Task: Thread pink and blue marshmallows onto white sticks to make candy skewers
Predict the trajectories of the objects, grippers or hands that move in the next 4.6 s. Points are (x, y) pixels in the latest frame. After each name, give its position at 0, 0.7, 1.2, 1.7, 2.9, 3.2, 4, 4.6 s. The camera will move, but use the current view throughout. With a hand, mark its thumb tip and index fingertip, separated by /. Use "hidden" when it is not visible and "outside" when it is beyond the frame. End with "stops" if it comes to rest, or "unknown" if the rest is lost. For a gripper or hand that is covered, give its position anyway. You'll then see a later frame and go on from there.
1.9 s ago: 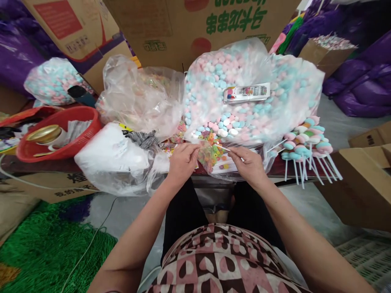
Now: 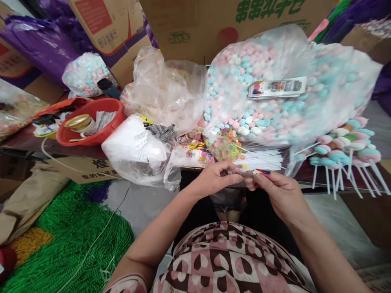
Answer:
clear printed candy wrapper: (246, 171) (267, 183) (269, 167) (259, 156) (249, 157) (249, 154) (236, 157) (240, 163)
pastel marshmallow skewer: hidden hidden hidden hidden hidden (316, 148) (298, 170) (287, 179)
left hand: (242, 176)/(239, 174) (262, 177)/(256, 185) (263, 168)/(263, 171) (251, 161)/(253, 163) (243, 161)/(243, 159) (242, 159)/(241, 156) (231, 157)/(232, 155) (235, 163)/(240, 164)
right hand: (254, 176)/(250, 176) (283, 174)/(282, 192) (353, 158)/(348, 157) (352, 162)/(340, 161) (297, 162)/(298, 160) (298, 151)/(300, 159) (307, 190)/(300, 185) (322, 197)/(309, 190)

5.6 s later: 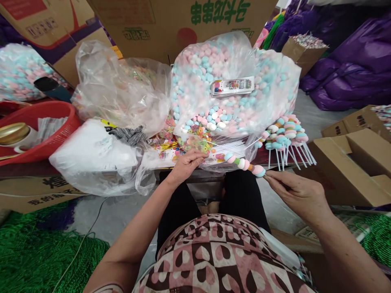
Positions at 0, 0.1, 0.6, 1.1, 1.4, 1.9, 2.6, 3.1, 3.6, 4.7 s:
clear printed candy wrapper: (208, 156) (208, 157) (211, 161) (214, 164) (209, 152) (200, 142) (204, 154) (210, 144) (205, 145) (190, 149)
pastel marshmallow skewer: (245, 164) (245, 167) (242, 171) (233, 176) (231, 165) (218, 159) (205, 156) (212, 151) (207, 151) (194, 155)
left hand: (204, 159)/(210, 157) (204, 158)/(210, 158) (209, 163)/(214, 163) (216, 166)/(220, 168) (182, 127)/(198, 111) (215, 142)/(221, 136) (205, 149)/(214, 143) (222, 157)/(224, 154) (214, 155)/(220, 160) (198, 153)/(206, 158)
right hand: (268, 177)/(262, 174) (268, 180)/(262, 177) (265, 181)/(260, 178) (254, 184)/(250, 182) (246, 178)/(243, 175) (231, 176)/(226, 174) (219, 177)/(211, 177) (224, 175)/(222, 160) (212, 178)/(208, 178) (209, 175)/(206, 179)

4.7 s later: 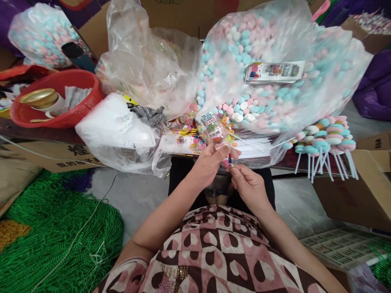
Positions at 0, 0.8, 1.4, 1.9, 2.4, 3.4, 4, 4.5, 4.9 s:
clear printed candy wrapper: (216, 137) (237, 156) (229, 150) (160, 127) (141, 130) (155, 129) (178, 129) (182, 126) (187, 130)
pastel marshmallow skewer: (219, 144) (236, 163) (227, 152) (160, 130) (142, 133) (156, 132) (178, 130) (182, 128) (187, 132)
gold twist tie: hidden hidden hidden hidden hidden (191, 133) (177, 148) (186, 144) (187, 146)
left hand: (229, 143)/(233, 150) (236, 184)/(240, 193) (216, 165)/(220, 179) (162, 142)/(171, 151) (145, 141)/(156, 149) (158, 141)/(168, 147) (180, 145)/(180, 153) unknown
right hand: (231, 168)/(225, 171) (251, 164)/(231, 145) (218, 157)/(218, 146) (191, 132)/(188, 133) (193, 130)/(196, 133) (193, 132)/(192, 136) (183, 145)/(183, 145) (190, 148)/(190, 149) (191, 147)/(191, 149)

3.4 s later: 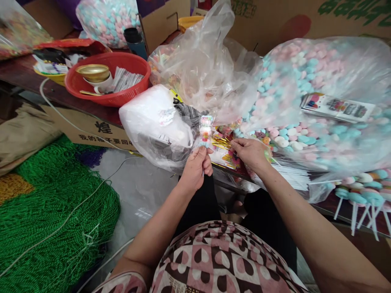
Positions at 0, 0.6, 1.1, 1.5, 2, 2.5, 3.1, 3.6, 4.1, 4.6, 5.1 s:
clear printed candy wrapper: (206, 132) (226, 137) (230, 136) (235, 141) (265, 161) (257, 149) (253, 148) (257, 149) (250, 152) (251, 157) (316, 236)
pastel marshmallow skewer: (206, 134) (225, 138) (229, 137) (235, 142) (263, 162) (256, 151) (252, 149) (256, 152) (250, 155) (251, 160) (316, 236)
gold twist tie: (229, 142) (216, 155) (228, 154) (231, 157) (247, 176) (246, 165) (244, 163) (248, 169) (252, 172) (250, 183) (310, 205)
left hand: (207, 144)/(211, 152) (223, 153)/(220, 161) unknown
right hand: (232, 142)/(227, 145) (225, 154)/(222, 153) (232, 159)/(229, 160) (236, 159)/(232, 161) (249, 174)/(245, 170) (248, 164)/(247, 167) (244, 164)/(242, 166) (250, 169)/(250, 176) (262, 167)/(257, 172) (263, 182)/(256, 189) (336, 215)/(314, 208)

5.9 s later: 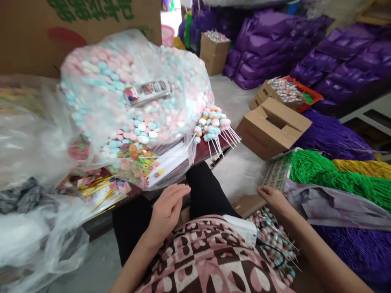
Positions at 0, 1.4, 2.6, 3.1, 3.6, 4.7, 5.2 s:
pastel marshmallow skewer: hidden (215, 121) (158, 187) (172, 167) (173, 164) (166, 180) (159, 183)
white marshmallow: hidden hidden hidden hidden (142, 151) (152, 171) (146, 172)
left hand: (181, 196)/(191, 190) (164, 204)/(174, 197) (144, 185)/(148, 173) (139, 148)/(142, 143) (141, 153)/(143, 149) (151, 171)/(155, 167) (142, 174)/(147, 167)

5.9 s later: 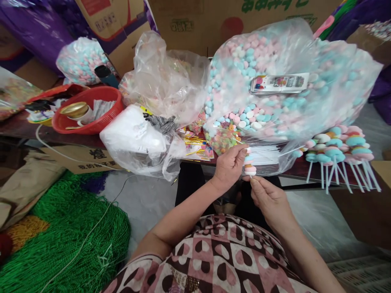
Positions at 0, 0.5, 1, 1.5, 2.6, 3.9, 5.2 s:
pastel marshmallow skewer: (249, 164) (259, 157) (250, 160) (242, 128) (255, 126) (260, 123) (253, 133)
white marshmallow: (247, 151) (256, 145) (246, 148) (239, 115) (256, 111) (260, 107) (253, 119)
clear printed candy wrapper: hidden (202, 152) (202, 149) (226, 143) (230, 147) (236, 140) (233, 147)
left hand: (245, 150)/(251, 146) (199, 146)/(197, 147) (197, 139)/(197, 143) (224, 146)/(223, 146) (231, 149)/(231, 152) (172, 126)/(175, 125) (140, 128)/(141, 126)
right hand: (253, 178)/(244, 178) (261, 176)/(255, 177) (253, 178)/(247, 180) (235, 146)/(235, 152) (242, 148)/(246, 148) (243, 148)/(247, 156) (237, 155)/(243, 158)

